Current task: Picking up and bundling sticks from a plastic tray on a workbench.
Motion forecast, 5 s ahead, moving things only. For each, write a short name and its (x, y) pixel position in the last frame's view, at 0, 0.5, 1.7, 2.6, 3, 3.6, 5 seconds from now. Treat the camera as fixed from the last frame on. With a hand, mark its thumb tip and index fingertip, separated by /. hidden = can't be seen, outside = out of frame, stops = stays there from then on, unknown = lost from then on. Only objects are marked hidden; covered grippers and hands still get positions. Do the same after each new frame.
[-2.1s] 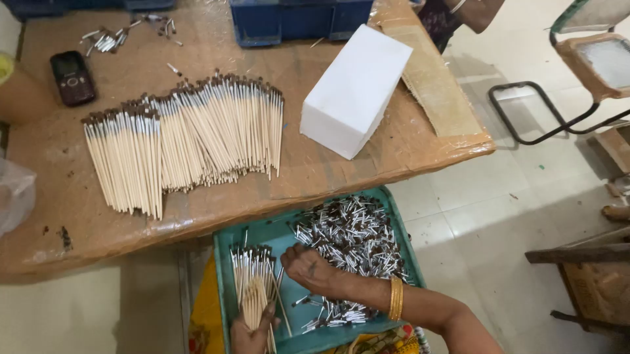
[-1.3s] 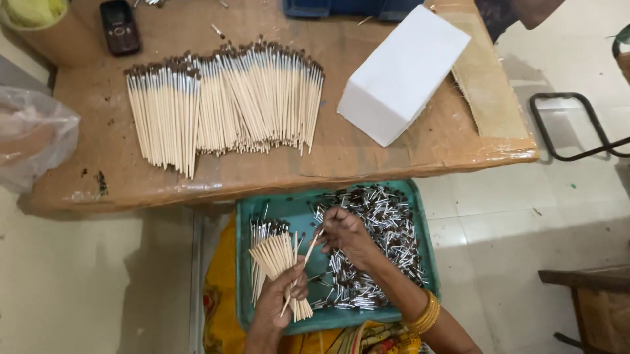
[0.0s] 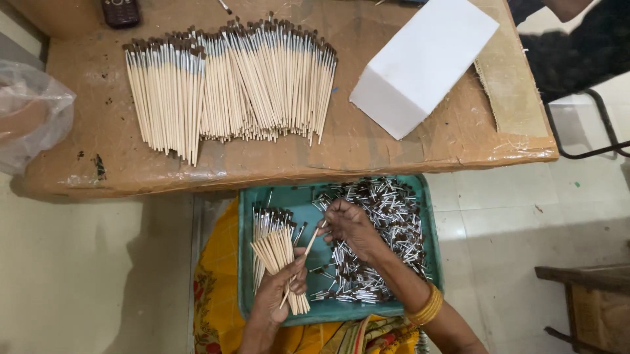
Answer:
bundle of wooden sticks: (280, 264) (304, 272) (286, 265) (280, 254) (283, 254) (293, 259) (299, 267)
left hand: (300, 262)/(303, 253) (295, 282)/(294, 260) (303, 267)/(302, 265) (301, 254)/(301, 249) (306, 255)/(305, 252) (305, 262)/(301, 249) (291, 274)/(290, 254)
right hand: (330, 213)/(329, 217) (314, 228)/(315, 234) (318, 232)/(318, 235) (324, 208)/(323, 202) (327, 209)/(327, 213) (322, 218)/(323, 223) (306, 225)/(306, 230)

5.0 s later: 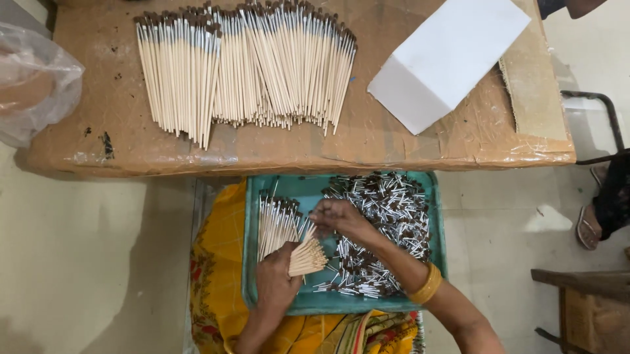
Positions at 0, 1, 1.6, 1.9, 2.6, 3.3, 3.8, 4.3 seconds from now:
bundle of wooden sticks: (306, 258) (279, 254) (287, 263) (274, 254) (287, 247) (286, 253) (293, 261) (280, 250)
left hand: (297, 265)/(298, 245) (299, 253)/(301, 245) (299, 268)/(297, 256) (289, 262)/(292, 254) (306, 249)/(311, 240) (308, 257)/(314, 252) (300, 268)/(298, 257) (294, 256)/(298, 249)
right hand: (314, 216)/(314, 221) (326, 206)/(326, 211) (325, 207)/(334, 203) (330, 206)/(326, 202) (341, 204)/(339, 206) (332, 219)/(332, 217) (322, 207)/(323, 195) (343, 182)/(337, 172)

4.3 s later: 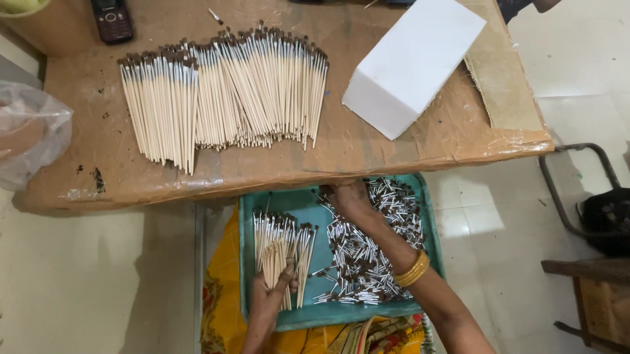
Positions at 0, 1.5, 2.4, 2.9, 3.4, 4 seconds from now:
bundle of wooden sticks: (275, 265) (305, 274) (279, 265) (283, 261) (273, 270) (284, 265)
left hand: (289, 269)/(293, 262) (298, 281)/(299, 262) (301, 265)/(299, 260) (308, 265)/(305, 261) (286, 275)/(288, 271) (306, 264)/(307, 257)
right hand: (331, 193)/(324, 184) (320, 224)/(324, 229) (324, 216)/(323, 220) (319, 228)/(322, 231) (328, 220)/(324, 209) (327, 222)/(328, 224)

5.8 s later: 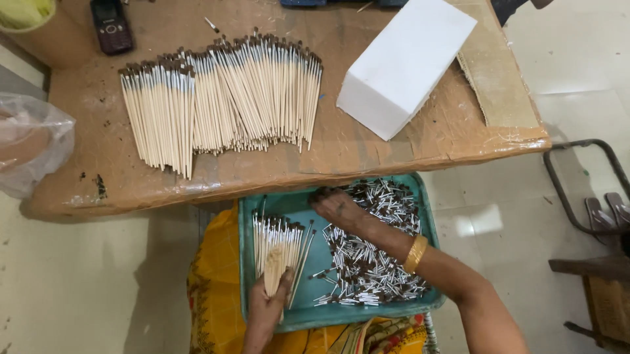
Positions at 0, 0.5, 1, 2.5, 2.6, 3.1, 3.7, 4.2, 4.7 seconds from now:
bundle of wooden sticks: (275, 270) (274, 266) (284, 262) (277, 265) (294, 271) (265, 272) (273, 265) stops
left hand: (288, 277)/(292, 276) (298, 263)/(294, 255) (306, 264)/(304, 262) (300, 266)/(302, 259) (296, 277)/(299, 263) (279, 275)/(284, 273) (297, 268)/(297, 261) (291, 273)/(292, 269) (293, 266)/(298, 258)
right hand: (324, 210)/(317, 205) (317, 217)/(314, 216) (318, 229)/(320, 232) (315, 228)/(317, 233) (312, 234)/(313, 239) (301, 215)/(302, 210) (311, 229)/(311, 234) (331, 213)/(331, 209) (316, 222)/(316, 222)

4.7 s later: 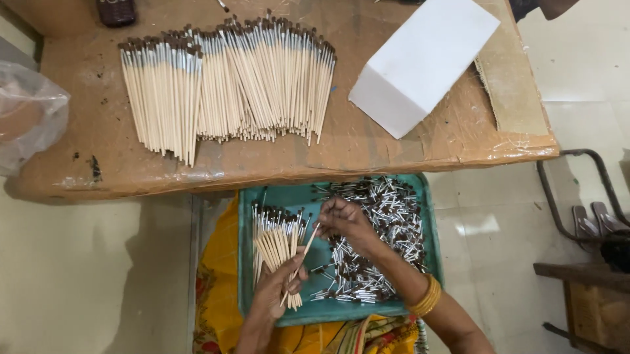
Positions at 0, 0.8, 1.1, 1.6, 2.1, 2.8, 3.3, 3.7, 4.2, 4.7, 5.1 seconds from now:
bundle of wooden sticks: (280, 260) (297, 267) (267, 266) (257, 268) (280, 262) (270, 264) (278, 263) (280, 263) (282, 264) (279, 264) (292, 271)
left hand: (297, 259)/(302, 250) (290, 272)/(290, 253) (279, 276)/(283, 268) (279, 267)/(280, 269) (299, 261)/(300, 256) (284, 266)/(279, 254) (297, 259)/(302, 250) (296, 263)/(303, 255) (298, 263)/(304, 256) (299, 263)/(303, 261) (289, 277)/(287, 259)
right hand: (323, 215)/(324, 215) (317, 221)/(319, 224) (332, 203)/(326, 194) (329, 202)/(320, 193) (323, 220)/(323, 223) (316, 211)/(315, 207) (321, 213)/(323, 217) (326, 213)/(327, 218) (328, 220)/(329, 222) (319, 224)/(319, 223) (309, 227)/(314, 225)

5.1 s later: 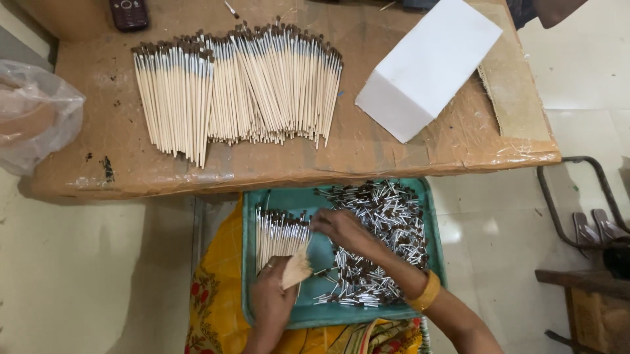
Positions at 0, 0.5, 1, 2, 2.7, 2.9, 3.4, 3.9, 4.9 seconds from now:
bundle of wooden sticks: (295, 269) (274, 265) (284, 261) (281, 258) (286, 257) (307, 257) (288, 260) (290, 260) (284, 266)
left hand: (292, 276)/(291, 258) (292, 262)/(295, 262) (308, 262)/(307, 259) (300, 258)/(301, 249) (311, 257)/(314, 250) (303, 256)/(309, 242) (311, 259)/(315, 251) (312, 261)/(317, 253) (285, 276)/(278, 256)
right hand: (312, 226)/(316, 225) (322, 197)/(322, 191) (330, 216)/(330, 219) (325, 214)/(322, 207) (335, 216)/(331, 216) (325, 237)/(325, 239) (338, 217)/(337, 220) (335, 225)/(337, 227) (332, 212)/(329, 205)

